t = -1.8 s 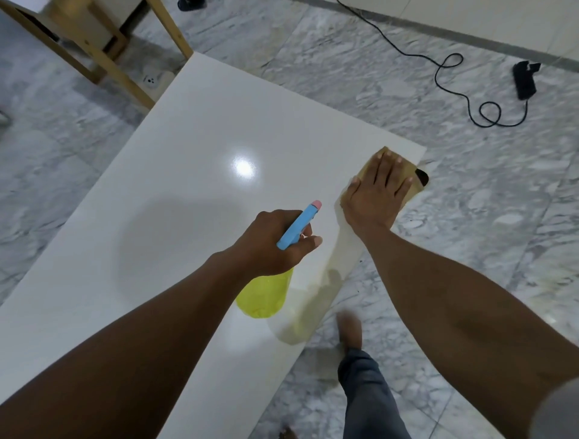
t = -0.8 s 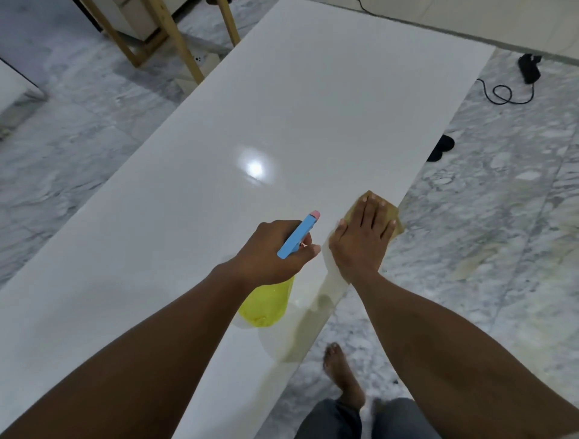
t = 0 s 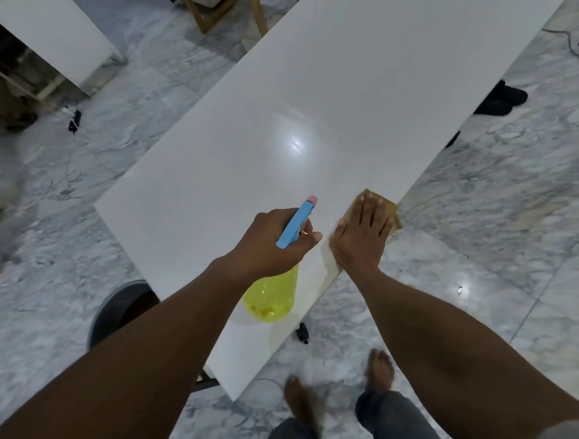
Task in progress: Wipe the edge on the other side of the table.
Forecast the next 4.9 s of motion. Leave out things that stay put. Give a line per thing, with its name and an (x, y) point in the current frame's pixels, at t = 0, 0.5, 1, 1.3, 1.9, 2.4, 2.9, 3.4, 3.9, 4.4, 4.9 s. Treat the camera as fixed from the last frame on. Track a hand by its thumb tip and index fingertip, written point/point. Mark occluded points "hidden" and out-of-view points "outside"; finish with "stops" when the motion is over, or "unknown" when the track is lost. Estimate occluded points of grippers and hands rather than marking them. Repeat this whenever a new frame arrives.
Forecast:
yellow spray bottle with blue trigger head: (274, 283) (163, 389) outside outside outside (343, 364) (467, 147) outside outside outside outside
folded tan cleaning cloth: (373, 214) (309, 291) (252, 358) (219, 392) (262, 412) (524, 299) outside outside outside outside (533, 24)
left hand: (320, 230)/(305, 236) (212, 346)/(206, 340) (135, 406)/(132, 402) (132, 435)/(129, 428) outside (446, 343)/(409, 339) (567, 115)/(531, 116) outside outside outside outside
right hand: (345, 223)/(364, 201) (282, 296)/(304, 274) (229, 364)/(252, 336) (202, 409)/(213, 377) (275, 416)/(264, 367) outside/(518, 249) outside outside outside outside (514, 28)/(536, 18)

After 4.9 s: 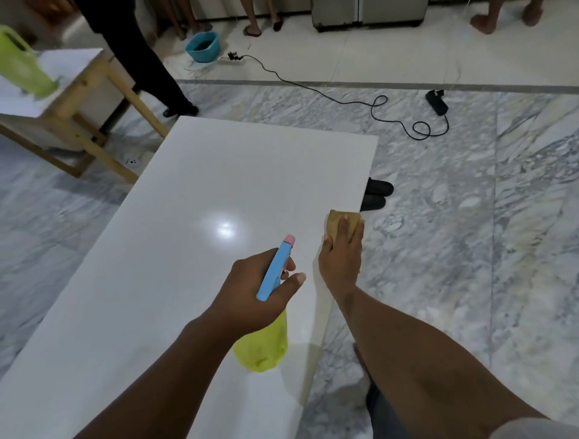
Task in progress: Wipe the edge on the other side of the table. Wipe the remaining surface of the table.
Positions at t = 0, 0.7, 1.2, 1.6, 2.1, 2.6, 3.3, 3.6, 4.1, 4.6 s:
yellow spray bottle with blue trigger head: (265, 336) outside outside outside hidden hidden hidden hidden hidden outside
folded tan cleaning cloth: (343, 229) (280, 438) outside outside outside outside outside outside outside outside
left hand: (304, 272)/(292, 272) outside outside outside unknown
right hand: (327, 237)/(344, 220) outside/(285, 424) outside outside outside outside outside outside outside outside

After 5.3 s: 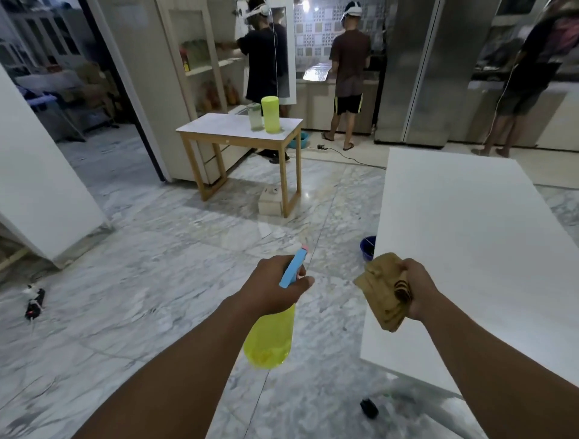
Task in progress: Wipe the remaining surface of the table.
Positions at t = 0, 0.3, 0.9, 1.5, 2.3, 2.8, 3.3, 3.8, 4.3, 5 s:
yellow spray bottle with blue trigger head: (273, 324) (253, 278) (317, 235) (411, 266) (392, 262) (418, 253) (415, 257) (404, 256) (405, 261) (411, 269)
folded tan cleaning cloth: (384, 291) (323, 271) (383, 266) (502, 317) (372, 316) (474, 300) (401, 321) (390, 302) (412, 315) (404, 305)
left hand: (313, 277)/(302, 280) (291, 250)/(283, 250) (352, 223)/(344, 224) (452, 267)/(450, 265) (421, 263)/(424, 263) (453, 250)/(456, 250) (443, 256)/(446, 257) (430, 257)/(436, 254) (430, 264)/(435, 259) (397, 258)/(429, 262)
right hand: (389, 266)/(387, 272) (332, 248)/(319, 257) (390, 254)/(384, 260) (502, 328)/(504, 317) (352, 311)/(368, 304) (467, 311)/(470, 304) (370, 315)/(390, 308) (408, 306)/(406, 304) (407, 297)/(422, 315) (415, 305)/(427, 318)

